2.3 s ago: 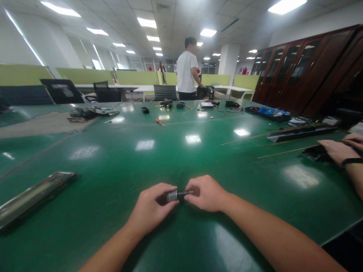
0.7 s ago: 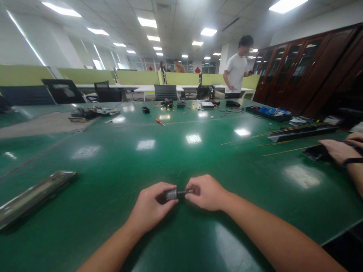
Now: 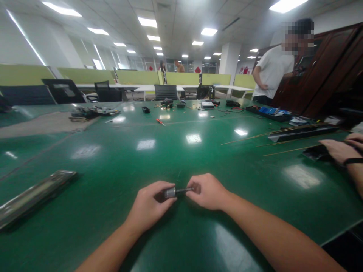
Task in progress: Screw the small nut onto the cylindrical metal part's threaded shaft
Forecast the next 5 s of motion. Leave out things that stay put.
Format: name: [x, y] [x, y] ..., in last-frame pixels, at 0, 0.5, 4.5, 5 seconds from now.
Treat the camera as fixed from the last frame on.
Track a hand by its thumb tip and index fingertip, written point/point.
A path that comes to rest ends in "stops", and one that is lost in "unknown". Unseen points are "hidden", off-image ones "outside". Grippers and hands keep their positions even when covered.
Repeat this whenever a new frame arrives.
right hand: [188, 194]/[189, 192] [188, 194]/[189, 192] [179, 223]/[167, 217] [179, 223]/[167, 217]

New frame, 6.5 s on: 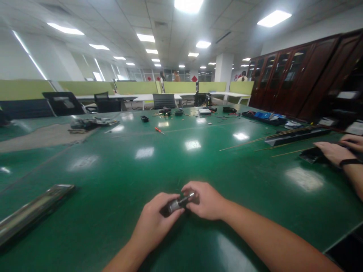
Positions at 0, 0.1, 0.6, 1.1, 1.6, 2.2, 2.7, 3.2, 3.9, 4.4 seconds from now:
right hand: [189, 207]/[182, 195] [188, 207]/[182, 198] [185, 208]/[181, 204] [186, 209]/[182, 205] [186, 208]/[184, 205] [186, 207]/[184, 204] stops

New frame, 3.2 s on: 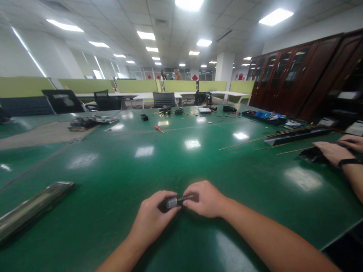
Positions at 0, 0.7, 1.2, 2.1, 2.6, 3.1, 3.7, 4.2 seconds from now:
cylindrical metal part with threaded shaft: [172, 202] [172, 202] [172, 201] [169, 199] stops
left hand: [176, 206]/[176, 197] [176, 206]/[176, 197] [175, 205]/[176, 196] [173, 203]/[173, 194] [173, 202]/[173, 194] stops

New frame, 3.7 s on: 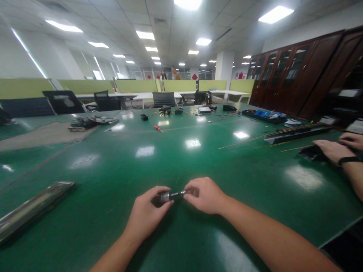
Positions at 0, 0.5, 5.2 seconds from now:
right hand: [186, 197]/[185, 194] [186, 196]/[185, 193] [176, 193]/[172, 211]

